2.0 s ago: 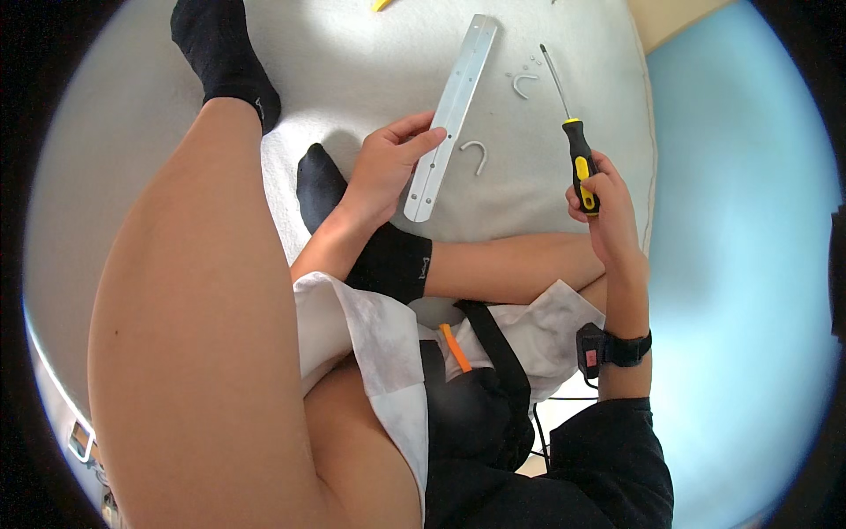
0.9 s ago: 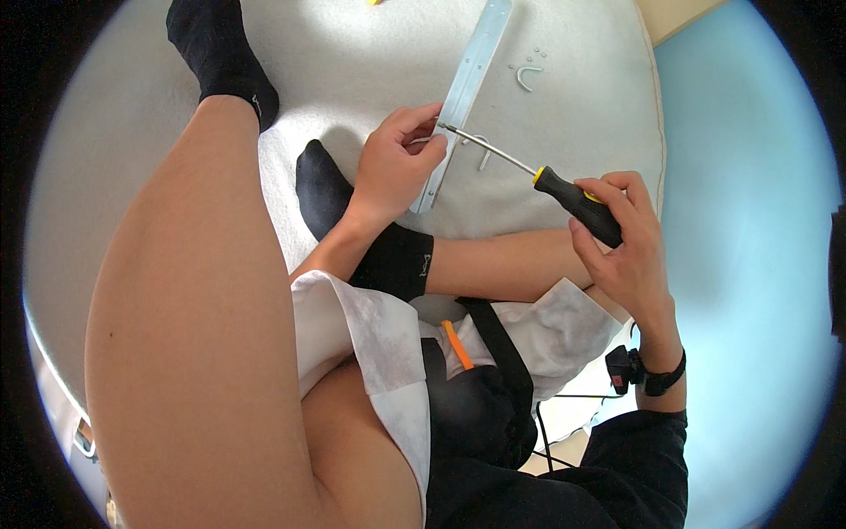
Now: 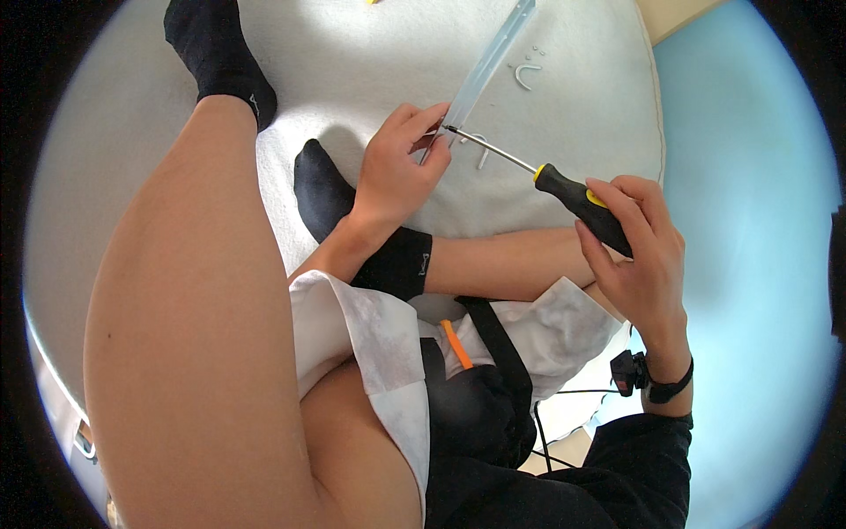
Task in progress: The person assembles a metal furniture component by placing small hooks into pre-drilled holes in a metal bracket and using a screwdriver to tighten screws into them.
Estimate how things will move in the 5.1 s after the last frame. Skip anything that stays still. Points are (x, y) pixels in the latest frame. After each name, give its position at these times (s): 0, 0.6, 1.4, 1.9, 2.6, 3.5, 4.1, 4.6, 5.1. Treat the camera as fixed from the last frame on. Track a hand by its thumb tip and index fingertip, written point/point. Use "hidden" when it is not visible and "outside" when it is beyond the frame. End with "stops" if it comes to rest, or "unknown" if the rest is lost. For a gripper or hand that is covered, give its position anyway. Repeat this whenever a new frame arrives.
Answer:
long metal bracket with holes: (467, 99) (468, 102) (464, 102) (454, 95) (443, 99) (432, 105) (428, 103) stops
black and yellow screwdriver: (554, 183) (542, 209) (542, 200) (532, 175) (531, 168) (544, 153) (539, 147) (535, 141) (536, 140)
left hand: (443, 140)/(450, 106) (443, 133)/(452, 106) (442, 133)/(441, 108) (439, 128)/(434, 104) (433, 132)/(435, 115) (426, 137)/(429, 125) (419, 134)/(425, 126) (410, 133)/(410, 122) (417, 134)/(416, 121)
right hand: (586, 225)/(593, 186) (555, 247)/(570, 211) (569, 248)/(570, 208) (577, 222)/(567, 186) (586, 209)/(575, 180) (600, 187)/(590, 152) unknown

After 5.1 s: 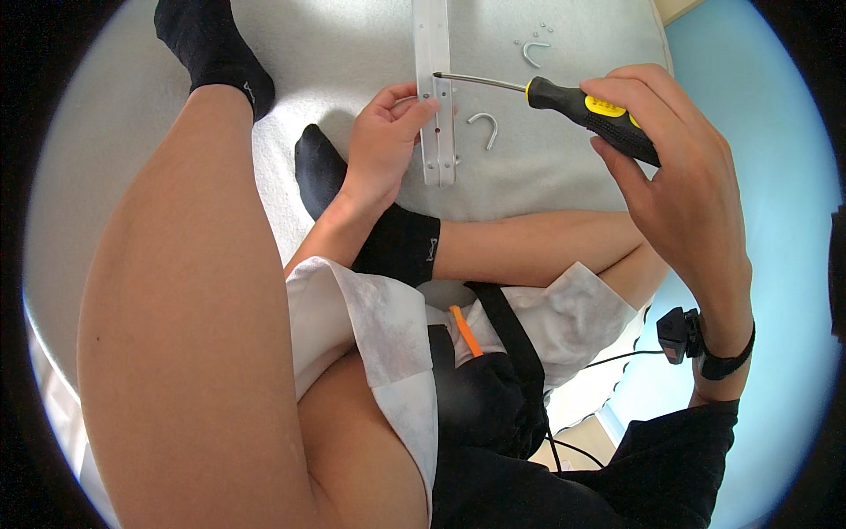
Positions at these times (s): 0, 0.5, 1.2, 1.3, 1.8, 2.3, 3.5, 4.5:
long metal bracket with holes: (434, 70) (437, 75) (447, 90) (447, 90) (449, 89) (455, 86) (465, 88) hidden
black and yellow screwdriver: (547, 95) (548, 95) (552, 102) (553, 103) (549, 112) (557, 132) (532, 134) (538, 126)
left hand: (430, 101)/(430, 90) (438, 106)/(444, 97) (454, 122)/(459, 120) (453, 122)/(458, 121) (454, 122)/(457, 119) (462, 124)/(465, 113) (470, 128)/(467, 121) unknown
right hand: (608, 139)/(593, 92) (614, 136)/(598, 90) (613, 146)/(597, 99) (613, 146)/(597, 99) (614, 154)/(594, 107) (620, 173)/(603, 134) (599, 218)/(599, 164) (618, 191)/(598, 144)

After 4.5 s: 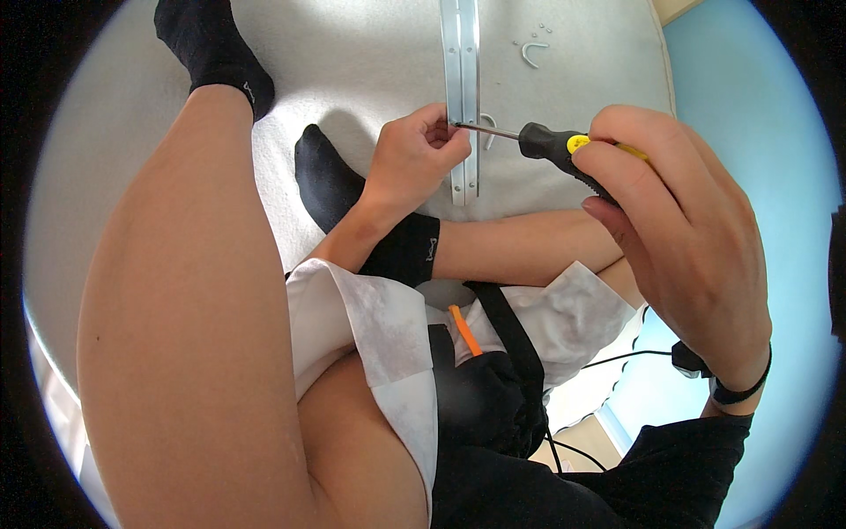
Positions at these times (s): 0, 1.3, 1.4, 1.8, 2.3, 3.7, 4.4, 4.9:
long metal bracket with holes: hidden (467, 95) (469, 96) (463, 94) (462, 94) (468, 98) (478, 102) (473, 61)
black and yellow screwdriver: (538, 142) (532, 180) (533, 180) (523, 178) (523, 178) (529, 182) (540, 190) (582, 184)
right hand: (614, 206)/(598, 162) (579, 266)/(586, 213) (578, 267)/(587, 213) (565, 264)/(570, 213) (566, 264)/(569, 213) (583, 260)/(578, 209) (589, 261)/(594, 209) (618, 260)/(641, 209)

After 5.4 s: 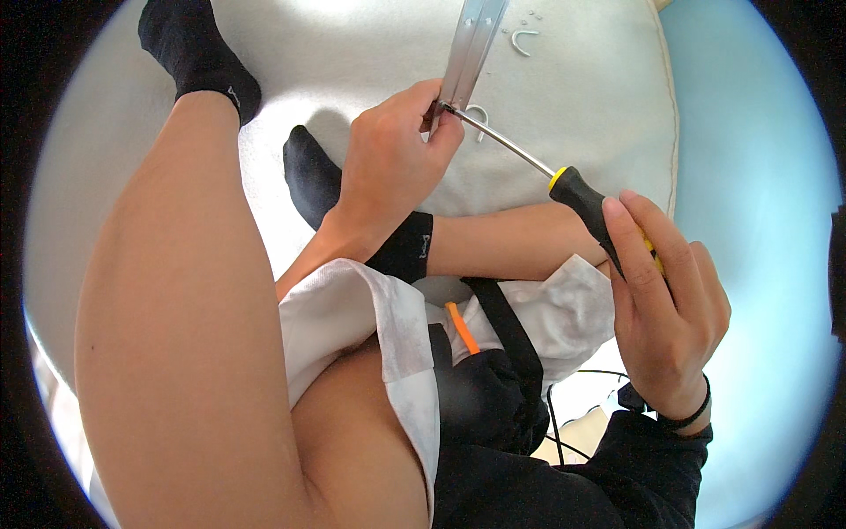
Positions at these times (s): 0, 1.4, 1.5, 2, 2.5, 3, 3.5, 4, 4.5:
long metal bracket with holes: (461, 73) (446, 64) (450, 62) (454, 67) (433, 56) (430, 62) (414, 50) (399, 52) (397, 50)
black and yellow screwdriver: (571, 189) (530, 203) (535, 203) (549, 206) (526, 209) (520, 198) (513, 212) (507, 195) (511, 185)
small metal hook: hidden (415, 66) (419, 64) (422, 71) (405, 56) (397, 67) (385, 48) hidden hidden
left hand: (454, 116)/(450, 99) (427, 100)/(428, 75) (425, 101)/(426, 75) (433, 107)/(438, 85) (416, 94)/(421, 71) (409, 105)/(410, 80) (402, 96)/(402, 73) (398, 94)/(396, 71) (393, 94)/(391, 69)
right hand: (619, 258)/(617, 203) (529, 246)/(542, 186) (535, 245)/(544, 187) (565, 250)/(566, 202) (569, 210)/(524, 201) (527, 237)/(537, 191) (550, 218)/(489, 224) (511, 234)/(520, 172) (538, 236)/(527, 174)

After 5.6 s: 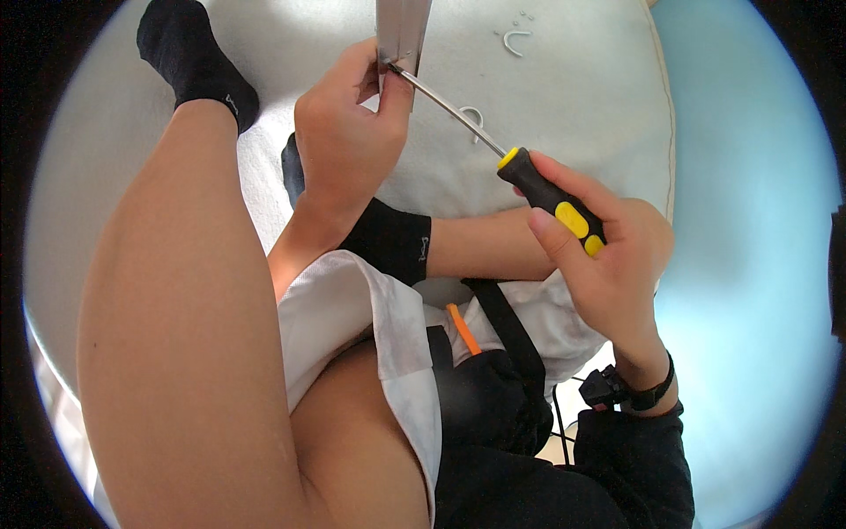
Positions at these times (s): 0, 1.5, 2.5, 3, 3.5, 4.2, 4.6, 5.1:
long metal bracket with holes: (400, 32) (532, 78) (582, 77) (598, 94) (605, 88) (609, 83) (559, 70) (532, 69)
black and yellow screwdriver: (522, 173) (617, 128) (622, 119) (641, 145) (653, 134) (648, 113) (599, 93) (582, 96)
left hand: (401, 72)/(398, 50) (531, 114)/(536, 113) (557, 101)/(560, 98) (571, 115)/(570, 104) (579, 114)/(580, 100) (470, 19)/(459, 9) (469, 18)/(463, 17) (512, 90)/(515, 73)
right hand: (540, 219)/(530, 162) (538, 143)/(564, 131) (561, 135)/(568, 122) (567, 149)/(591, 136) (583, 138)/(595, 135) (636, 89)/(625, 96) (579, 72)/(569, 91) (544, 103)/(542, 103)

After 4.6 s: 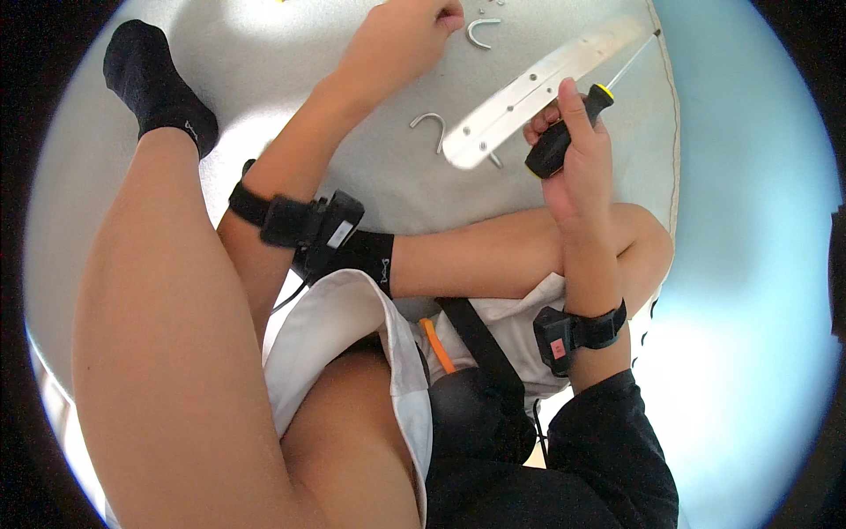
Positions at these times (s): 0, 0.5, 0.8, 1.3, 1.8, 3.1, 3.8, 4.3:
long metal bracket with holes: (549, 79) (518, 78) (520, 76) (515, 76) (514, 80) (513, 80) (461, 89) (471, 93)
black and yellow screwdriver: (591, 107) (572, 111) (576, 114) (578, 115) (577, 118) (574, 119) (519, 110) (480, 138)
small screw: hidden hidden hidden hidden (515, 112) (508, 104) (432, 66) hidden
left hand: (455, 19)/(450, 18) (492, 104)/(497, 85) (500, 112)/(508, 96) (499, 116)/(510, 94) (498, 121)/(502, 99) (487, 113)/(500, 93) (424, 69)/(422, 65) (367, 42)/(384, 30)
right hand: (571, 83)/(558, 102) (528, 117)/(526, 116) (521, 124)/(524, 119) (521, 125)/(521, 116) (520, 130)/(521, 117) (517, 130)/(518, 117) (481, 118)/(481, 115) (455, 157)/(462, 146)

